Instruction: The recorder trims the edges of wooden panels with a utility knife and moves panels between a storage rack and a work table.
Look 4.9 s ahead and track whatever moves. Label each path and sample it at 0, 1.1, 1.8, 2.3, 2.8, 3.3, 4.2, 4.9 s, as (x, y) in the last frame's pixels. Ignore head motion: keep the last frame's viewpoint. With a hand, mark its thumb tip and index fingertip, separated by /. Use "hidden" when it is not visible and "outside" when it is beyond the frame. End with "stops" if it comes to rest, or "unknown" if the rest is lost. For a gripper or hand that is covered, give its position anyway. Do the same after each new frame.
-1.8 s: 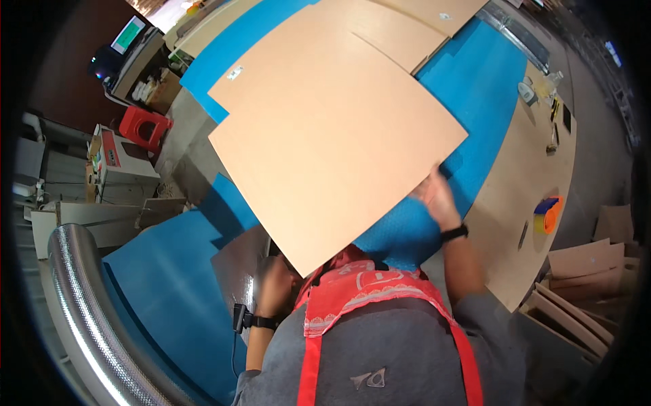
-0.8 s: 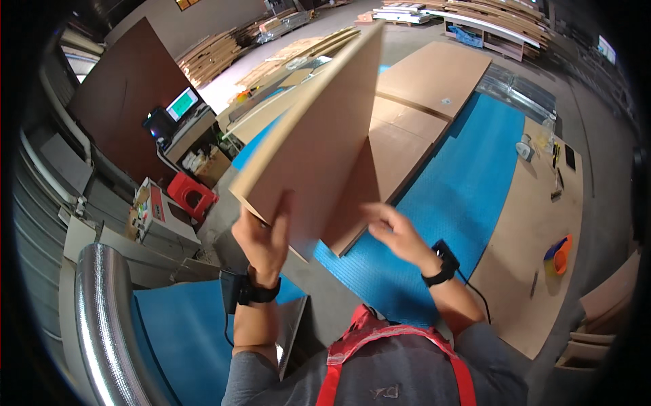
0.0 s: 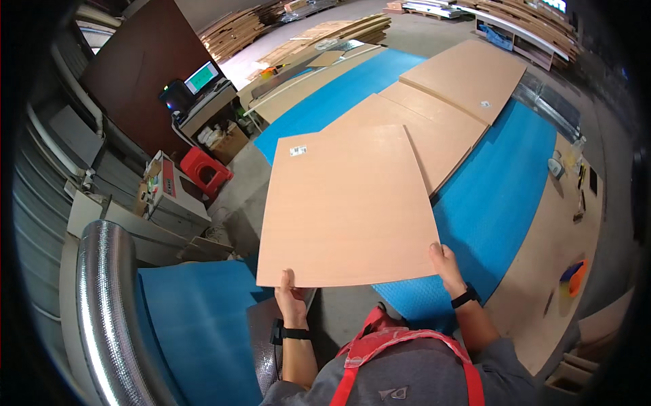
large tan wooden panel: (346, 206) (384, 173) (392, 143) (402, 139) (403, 143) (408, 137) stops
gray handheld barcode scanner: (555, 165) (555, 165) (555, 165) (555, 165) (555, 165) (555, 165) (528, 146) (480, 167)
left hand: (283, 272)/(286, 265) (359, 222)/(333, 206) (373, 184)/(356, 170) (374, 179)/(358, 167) (375, 178)/(360, 166) (368, 179)/(355, 167) (358, 187)/(354, 172) (364, 184)/(357, 169)
right hand: (433, 245)/(429, 252) (403, 246)/(396, 255) (416, 201)/(417, 220) (419, 194)/(420, 214) (419, 221)/(422, 225) (467, 217)/(466, 211) (534, 154)/(537, 143) (487, 183)/(486, 168)

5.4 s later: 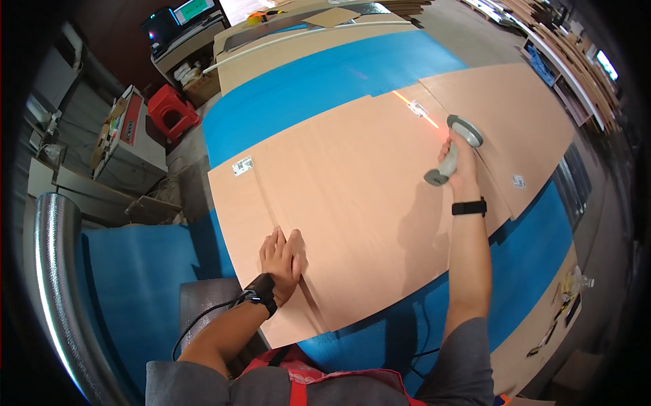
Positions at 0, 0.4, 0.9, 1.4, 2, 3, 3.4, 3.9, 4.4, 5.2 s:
gray handheld barcode scanner: (454, 150) (441, 139) (496, 311) (461, 364) stops
left hand: (296, 256)/(293, 231) (297, 257)/(293, 232) (304, 256)/(296, 232) (309, 244)/(300, 221) (287, 357)/(294, 353) (325, 381)/(323, 372) (374, 397)/(368, 390) (449, 404)/(444, 400) (487, 387)/(481, 385) (521, 381)/(517, 380)
right hand: (450, 131)/(447, 134) (441, 119)/(442, 125) (484, 310)/(502, 308) (411, 399)/(437, 397) outside outside outside outside outside outside

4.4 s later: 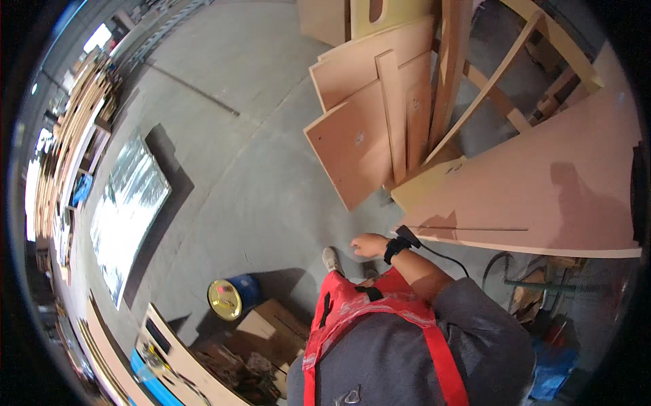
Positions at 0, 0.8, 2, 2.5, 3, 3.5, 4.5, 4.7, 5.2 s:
narrow wooden strip with label: (417, 127) (411, 129) (401, 147) (379, 165) (262, 294) (292, 371) outside outside outside
left hand: (298, 335)/(302, 332) (280, 276)/(284, 278) (294, 260)/(299, 259) (301, 287)/(302, 284) (236, 315)/(245, 292) (286, 382)/(275, 380) outside outside outside
right hand: (355, 255)/(353, 248) (420, 128)/(422, 128) (445, 136)/(450, 130) (389, 139)/(387, 129) (287, 283)/(278, 294) (223, 252)/(220, 255) outside outside outside

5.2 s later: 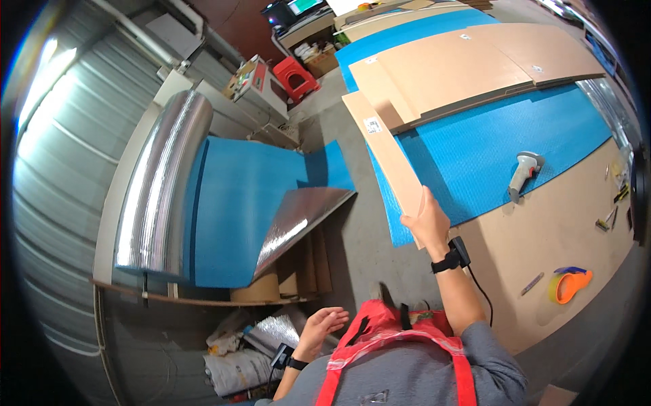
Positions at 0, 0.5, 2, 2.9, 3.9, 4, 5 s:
gray handheld barcode scanner: (524, 173) (524, 173) (524, 173) (524, 173) (453, 96) (438, 85) (368, 63)
narrow wooden strip with label: (389, 162) (380, 94) (391, 93) (398, 99) stops
left hand: (334, 312)/(341, 309) (334, 203)/(340, 205) (367, 82)/(364, 71) (372, 64)/(372, 60) (382, 97)/(387, 83) (382, 96)/(386, 83) (379, 94)/(379, 91)
right hand: (407, 216)/(428, 188) (389, 129)/(401, 111) (401, 129)/(427, 124) (404, 136)/(431, 137) (456, 107)/(464, 108) (440, 96)/(448, 96) (381, 70)/(381, 74)

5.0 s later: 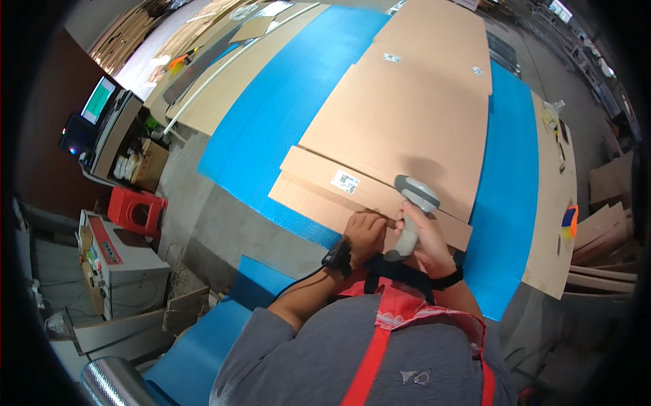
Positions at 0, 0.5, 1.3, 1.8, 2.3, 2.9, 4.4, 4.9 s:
gray handheld barcode scanner: (411, 215) (522, 230) (539, 249) stops
narrow wooden strip with label: (374, 195) (374, 195) (374, 195) (374, 195) (379, 201) (390, 200) stops
left hand: (385, 227)/(386, 223) (382, 226)/(384, 223) (378, 224)/(381, 221) (374, 225)/(377, 219) (301, 171)/(284, 159) (270, 186)/(255, 182) (473, 327)/(475, 317) (523, 275)/(530, 253)
right hand: (407, 203)/(402, 206) (509, 231)/(523, 229) (531, 256)/(544, 255) (485, 235)/(481, 229) (463, 239)/(460, 234) (483, 258)/(487, 251) (454, 348)/(459, 341) (475, 366)/(474, 360)

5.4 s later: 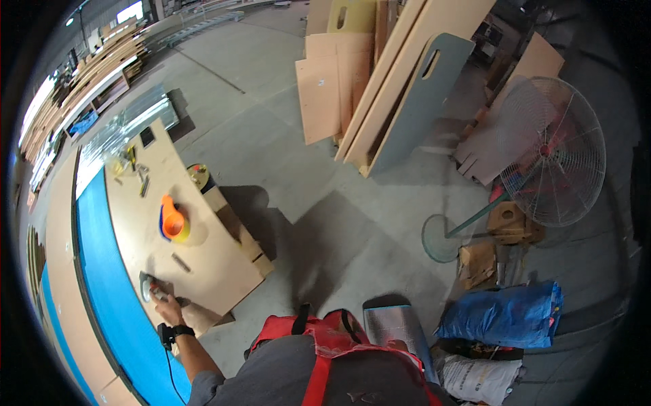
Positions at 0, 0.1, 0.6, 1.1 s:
gray handheld barcode scanner: (155, 289) (151, 288) (161, 271) (199, 164)
left hand: (167, 295)/(148, 288) (165, 291)/(147, 288) (182, 277)/(168, 278) (237, 163)/(226, 153)
right hand: (381, 350)/(381, 350) (383, 344)/(386, 344) (394, 242)/(395, 246) (342, 193)/(339, 194)

